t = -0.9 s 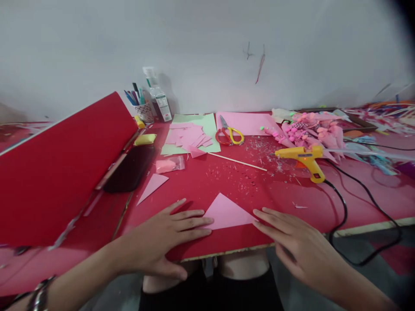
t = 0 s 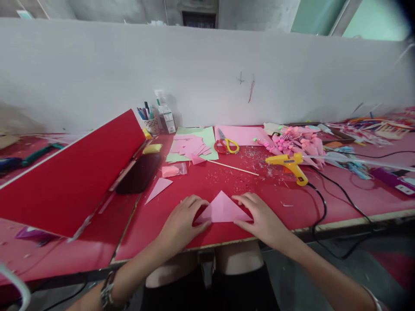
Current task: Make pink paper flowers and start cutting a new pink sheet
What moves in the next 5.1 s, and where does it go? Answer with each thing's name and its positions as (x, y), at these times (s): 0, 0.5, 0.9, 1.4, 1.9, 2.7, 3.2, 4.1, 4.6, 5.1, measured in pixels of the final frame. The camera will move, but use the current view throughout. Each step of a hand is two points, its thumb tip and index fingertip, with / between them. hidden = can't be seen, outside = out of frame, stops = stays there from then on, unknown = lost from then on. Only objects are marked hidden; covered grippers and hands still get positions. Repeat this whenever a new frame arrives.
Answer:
pink origami paper sheet: (222, 209) (221, 195) (210, 148) (208, 160) (208, 159) (208, 164) (209, 171) (208, 172) stops
left hand: (209, 220)/(209, 207) (211, 205)/(218, 192) (195, 155)/(203, 147) (200, 168)/(199, 167) (205, 168)/(203, 167) (208, 170)/(209, 179) (206, 178)/(210, 178) (211, 177)/(211, 181) (210, 175)/(212, 182) (209, 174)/(199, 191)
right hand: (240, 218)/(235, 199) (237, 197)/(230, 203) (219, 161)/(216, 160) (221, 163)/(221, 162) (219, 162)/(222, 157) (211, 171)/(210, 171) (211, 178)/(209, 177) (215, 168)/(213, 170) (213, 171)/(213, 165) (211, 175)/(212, 181)

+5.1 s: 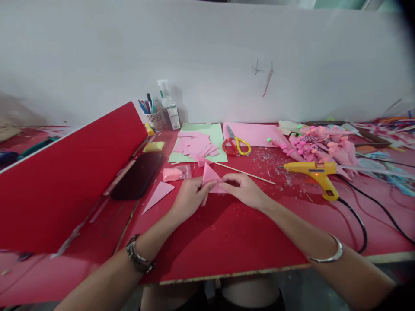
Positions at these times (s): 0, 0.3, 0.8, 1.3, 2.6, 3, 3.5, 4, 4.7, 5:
pink origami paper sheet: (213, 179) (219, 189) (214, 178) (215, 177) (221, 198) (221, 194) (220, 175) (228, 179) (225, 179) (224, 177)
left hand: (217, 183)/(205, 204) (221, 189)/(205, 210) (216, 184)/(211, 194) (211, 176)/(205, 192) (219, 188)/(209, 203) (216, 185)/(205, 201) (214, 182)/(217, 185) (219, 187)/(219, 174) (217, 186)/(219, 178) (214, 182)/(214, 179)
right hand: (220, 185)/(221, 191) (221, 185)/(226, 194) (219, 190)/(222, 200) (218, 192)/(220, 204) (229, 186)/(227, 192) (234, 177)/(232, 183) (225, 181)/(218, 174) (228, 176)/(222, 172) (229, 175)/(221, 175) (232, 174)/(224, 172)

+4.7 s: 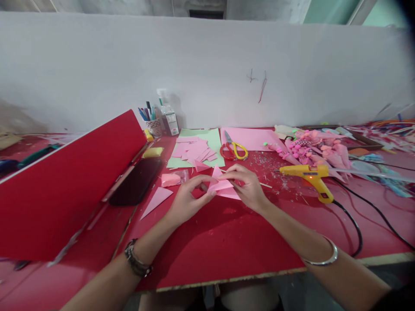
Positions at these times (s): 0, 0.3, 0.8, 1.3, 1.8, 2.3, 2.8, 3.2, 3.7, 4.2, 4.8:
pink origami paper sheet: (222, 184) (221, 182) (220, 185) (219, 187) (217, 180) (217, 181) (217, 181) (221, 185) (225, 196) (218, 181) (216, 186)
left hand: (214, 191)/(216, 183) (211, 186)/(211, 184) (213, 186)/(208, 190) (215, 188)/(211, 196) (212, 184)/(210, 199) (220, 192)/(221, 201) (219, 193)/(224, 203) (221, 197)/(223, 214) (224, 203)/(222, 219) (215, 189)/(211, 208) (215, 188)/(207, 199)
right hand: (226, 180)/(218, 179) (228, 179)/(221, 177) (223, 182)/(224, 184) (223, 183)/(225, 176) (222, 188)/(217, 186) (220, 186)/(227, 187) (218, 187)/(220, 193) (217, 191)/(220, 195) (223, 179)/(232, 193) (217, 189)/(225, 207) (217, 191)/(222, 204)

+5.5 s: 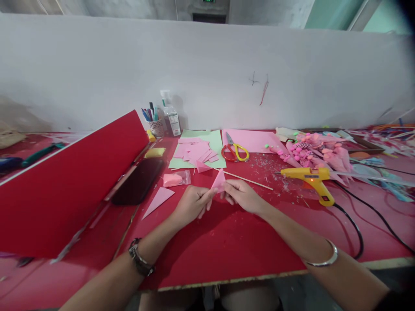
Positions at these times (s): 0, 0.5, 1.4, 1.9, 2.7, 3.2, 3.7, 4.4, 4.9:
pink origami paper sheet: (219, 181) (220, 179) (212, 183) (209, 184) (203, 179) (199, 183) (200, 184) (204, 179) (206, 179)
thin wooden stick: (243, 179) (243, 179) (243, 179) (243, 179) (242, 182) (241, 178) (230, 176) (229, 180) (231, 179)
left hand: (216, 190)/(208, 210) (216, 189)/(217, 206) (220, 195)/(216, 198) (213, 184)/(218, 196) (206, 178)/(206, 188) (202, 187)/(209, 183) (207, 187)/(207, 182) (203, 176)/(205, 186) (210, 182)/(211, 187)
right hand: (222, 184)/(224, 199) (226, 177)/(230, 189) (221, 189)/(214, 180) (227, 180)/(221, 176) (232, 180)/(231, 181) (232, 175)/(227, 173) (229, 178)/(222, 177) (225, 182)/(220, 183) (225, 183)/(219, 183)

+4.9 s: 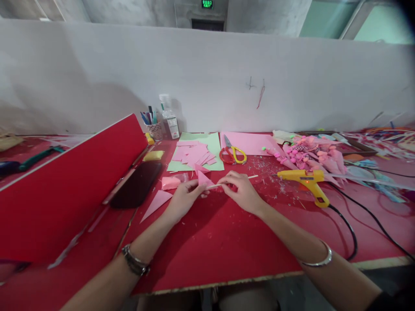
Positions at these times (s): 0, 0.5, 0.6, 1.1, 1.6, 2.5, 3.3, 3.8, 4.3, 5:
pink origami paper sheet: (204, 181) (207, 183) (208, 183) (208, 184) (208, 183) (209, 189) (207, 187) (215, 192) (209, 190) (216, 198)
thin wooden stick: (229, 182) (229, 187) (229, 187) (234, 185) (235, 186) (231, 192) (238, 194) (232, 197) (237, 192) (233, 195)
left hand: (208, 185)/(209, 190) (212, 189)/(214, 192) (213, 189)/(215, 192) (212, 188)/(213, 201) (210, 187)/(216, 202) (213, 195)/(211, 207) (210, 187)/(210, 207) (217, 195)/(218, 205) (213, 192)/(212, 199) (216, 198)/(214, 204)
right hand: (223, 185)/(217, 186) (219, 189)/(214, 190) (218, 189)/(215, 190) (219, 189)/(216, 191) (218, 192)/(220, 194) (218, 195)/(216, 200) (216, 194)/(218, 197) (221, 200)/(223, 212) (216, 196)/(219, 198) (219, 201)/(225, 212)

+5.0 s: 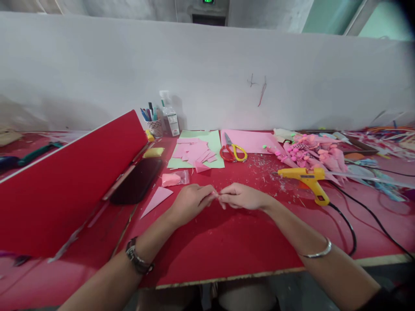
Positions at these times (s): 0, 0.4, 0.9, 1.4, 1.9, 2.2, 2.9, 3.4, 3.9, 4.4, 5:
pink origami paper sheet: (215, 194) (212, 191) (213, 189) (217, 196) (210, 188) (212, 192) (218, 204) (200, 175) (200, 177) (200, 177) hidden
thin wooden stick: (233, 192) (231, 194) (238, 190) (241, 188) (243, 187) (239, 194) (246, 188) (249, 184) (249, 185) (239, 174) (230, 183)
small folded pink paper triangle: (201, 168) (201, 168) (201, 168) (201, 168) (201, 168) (201, 168) (201, 168) (201, 168) (203, 168) (195, 151) (213, 180)
left hand: (215, 195)/(213, 200) (214, 188)/(211, 200) (210, 184)/(207, 199) (216, 195)/(213, 203) (209, 181)/(211, 196) (211, 187)/(206, 203) (219, 207)/(207, 208) (195, 173)/(192, 163) (200, 165)/(201, 163) (201, 153)/(202, 155) (209, 172)/(209, 176)
right hand: (218, 197)/(224, 209) (217, 193)/(221, 203) (215, 191)/(218, 192) (220, 197)/(228, 208) (218, 189)/(220, 192) (216, 194)/(221, 203) (223, 203)/(232, 215) (229, 183)/(229, 176) (229, 179)/(229, 175) (225, 177)/(221, 164) (220, 184)/(218, 187)

